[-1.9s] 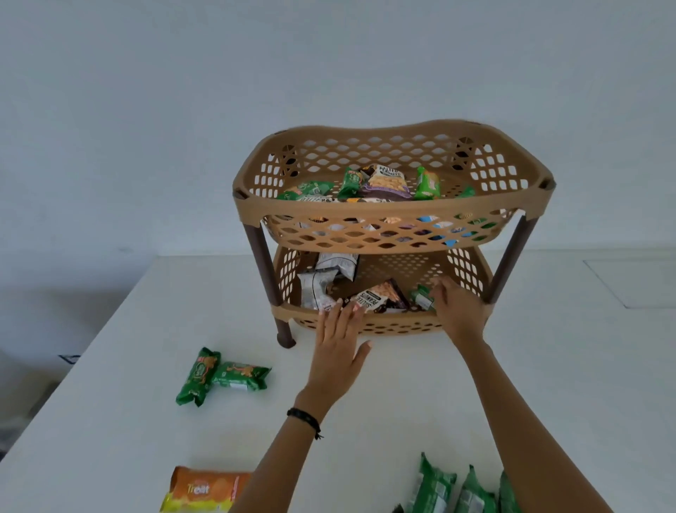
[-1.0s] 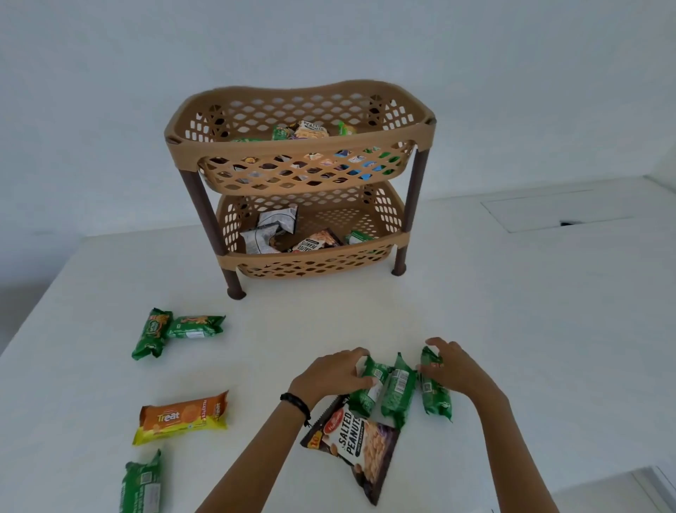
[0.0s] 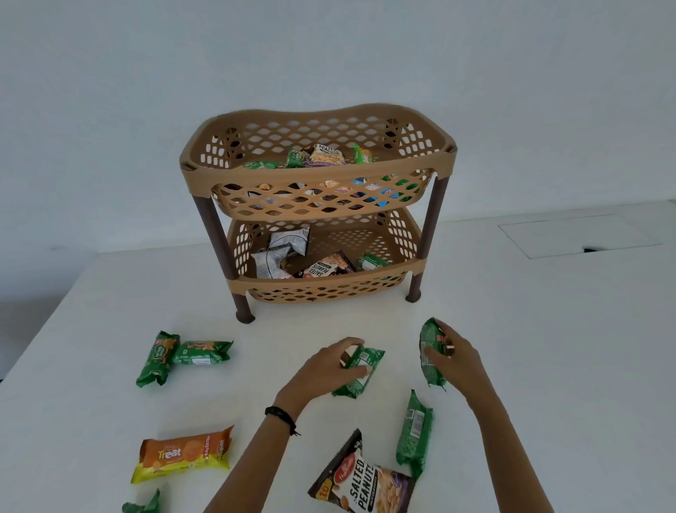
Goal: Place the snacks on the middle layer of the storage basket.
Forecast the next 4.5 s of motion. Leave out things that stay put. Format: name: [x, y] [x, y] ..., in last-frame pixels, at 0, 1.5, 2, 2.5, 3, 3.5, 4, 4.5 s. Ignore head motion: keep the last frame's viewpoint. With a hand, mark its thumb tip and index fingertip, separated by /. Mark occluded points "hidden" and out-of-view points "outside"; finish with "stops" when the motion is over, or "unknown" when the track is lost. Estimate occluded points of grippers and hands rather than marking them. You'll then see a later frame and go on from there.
green biscuit packet: [360, 371] [360, 248] [354, 242] stops
green biscuit packet: [431, 352] [382, 254] stops
green biscuit packet: [143, 506] [143, 506] [143, 506] [143, 506] [143, 506] outside [146, 489] [211, 351]
orange and yellow Treat biscuit packet: [184, 454] [184, 454] [184, 454] [184, 454] [184, 454] [177, 455] [207, 429] [283, 334]
left hand: [369, 364]/[367, 340] [352, 238]/[349, 241] [330, 256]/[333, 245] [287, 313]/[286, 284] [188, 411]/[181, 383] [156, 492]/[122, 501] [173, 479]/[139, 449] [219, 342]/[206, 325]
right hand: [426, 345]/[434, 316] [380, 249]/[383, 239] [388, 232]/[382, 222] [374, 287]/[363, 278] [270, 404]/[265, 392] [205, 464]/[202, 417] [236, 430]/[230, 407] [306, 341]/[301, 324]

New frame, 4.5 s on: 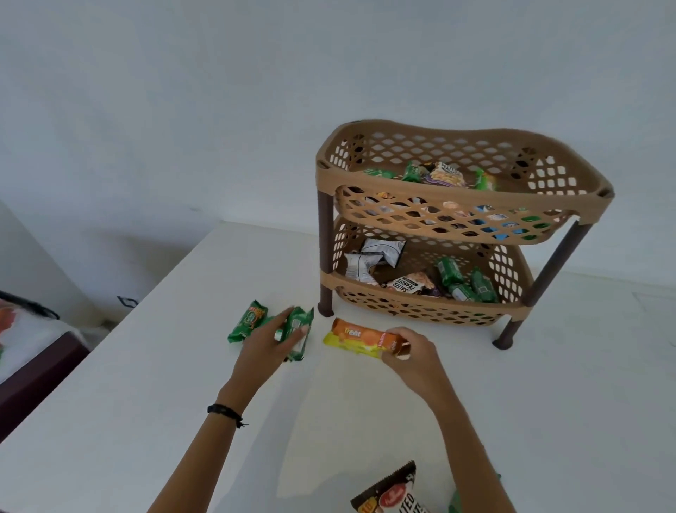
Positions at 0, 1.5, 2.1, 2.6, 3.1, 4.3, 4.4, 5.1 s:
green biscuit packet: [296, 332] [404, 269] stops
orange and yellow Treat biscuit packet: [362, 338] [430, 268] stops
green biscuit packet: [286, 329] [286, 329] [286, 329] [285, 332] [287, 333] [377, 378] [383, 379] [460, 300]
left hand: [305, 327]/[296, 308] [393, 269]/[398, 260] [305, 307]/[314, 300] [281, 346]/[288, 319] [281, 340]/[289, 320] [364, 364]/[374, 357] [360, 353]/[369, 352] [348, 342]/[354, 324]
right hand: [381, 353]/[381, 335] [443, 291]/[440, 271] [455, 263]/[444, 259] [456, 287]/[444, 278] [405, 324]/[390, 324] [377, 378]/[379, 365] [385, 378]/[386, 365] [475, 300]/[477, 294]

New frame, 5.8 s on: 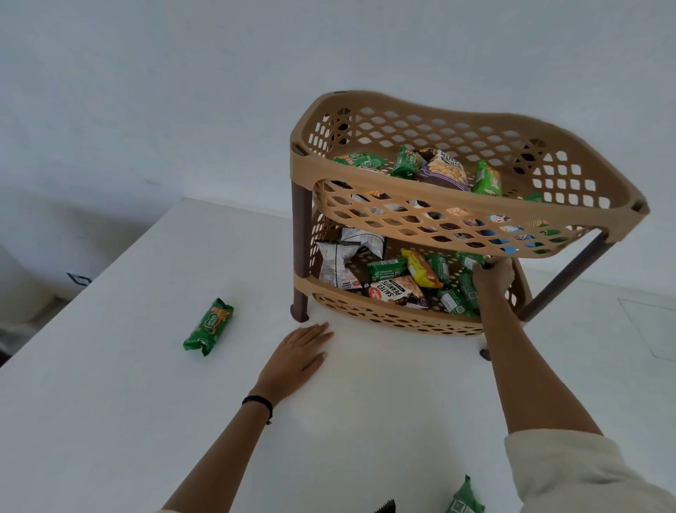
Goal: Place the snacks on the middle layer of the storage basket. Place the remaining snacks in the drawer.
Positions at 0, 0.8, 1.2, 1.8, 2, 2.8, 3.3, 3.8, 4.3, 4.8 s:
left hand: [323, 350]/[330, 326] [322, 350]/[329, 327] [320, 352]/[327, 330] [295, 385]/[306, 360] [282, 406]/[293, 379] outside outside outside outside outside
right hand: [478, 267]/[492, 259] [466, 279]/[469, 272] [464, 300]/[458, 283] [322, 437]/[299, 428] [299, 470]/[273, 462] outside outside outside outside outside

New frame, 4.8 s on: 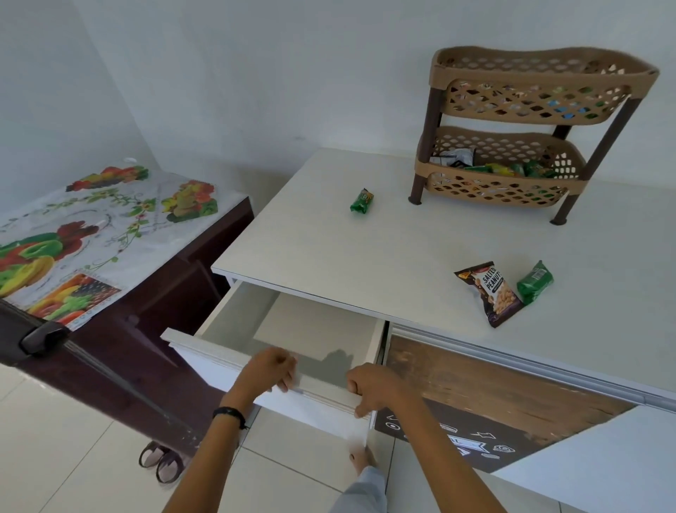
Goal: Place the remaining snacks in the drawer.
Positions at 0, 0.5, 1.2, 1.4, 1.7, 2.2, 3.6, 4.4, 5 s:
green biscuit packet: [362, 201] [362, 201] [362, 201] [362, 201] [362, 201] [362, 201] [362, 201] [365, 195] [363, 219]
green biscuit packet: [534, 281] [534, 281] [534, 281] [534, 281] [534, 281] [534, 281] [534, 281] [535, 269] [506, 266]
salted peanuts packet: [491, 290] [491, 290] [468, 282] [437, 284] [366, 292] [324, 373] [331, 383] stops
left hand: [298, 354]/[291, 378] [260, 354]/[262, 354] [266, 357]/[264, 360] [268, 355]/[265, 360] [274, 354]/[273, 359] [275, 358]/[274, 362] [357, 228]/[363, 221] [369, 222]/[370, 206] [360, 237]/[364, 219]
right hand: [356, 413]/[359, 396] [428, 306]/[424, 289] [461, 295]/[480, 271] [429, 296]/[442, 273] [352, 307]/[355, 278] [322, 383]/[317, 360] [487, 295]/[515, 284] [514, 286]/[535, 273] [505, 287]/[522, 274]

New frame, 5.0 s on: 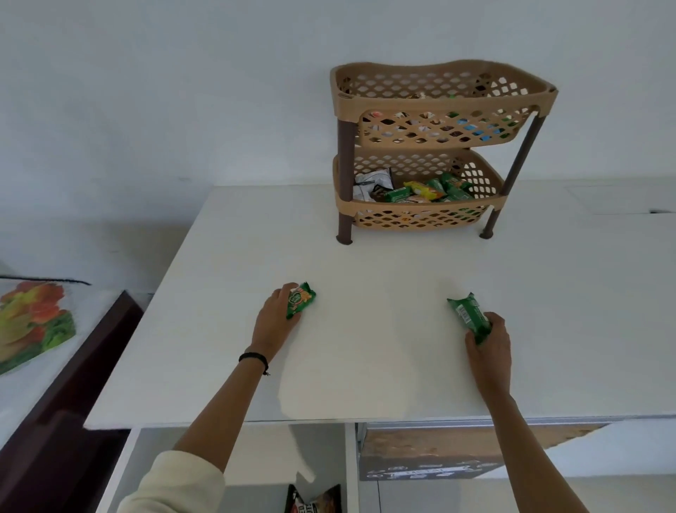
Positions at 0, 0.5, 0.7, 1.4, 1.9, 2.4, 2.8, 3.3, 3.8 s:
green biscuit packet: [299, 300] [252, 397] [231, 478] outside outside outside stops
green biscuit packet: [471, 316] [407, 355] [339, 412] [291, 504] [286, 511] outside outside outside hidden
white drawer: [243, 469] [243, 469] [243, 469] [243, 469] [243, 469] [243, 469] outside [232, 498] [233, 473]
left hand: [297, 312]/[296, 287] [266, 391]/[263, 364] [244, 448]/[251, 423] [244, 488]/[236, 500] [246, 511]/[243, 489] [229, 511]/[234, 492] outside/[235, 512] [229, 496]/[227, 459] [239, 426]/[238, 394]
right hand: [471, 334]/[484, 316] [419, 353]/[425, 333] [361, 392]/[353, 384] [322, 478]/[302, 479] [315, 483]/[309, 484] [295, 457]/[277, 463] [297, 425]/[290, 389] [283, 466]/[296, 392] [295, 482]/[295, 396]

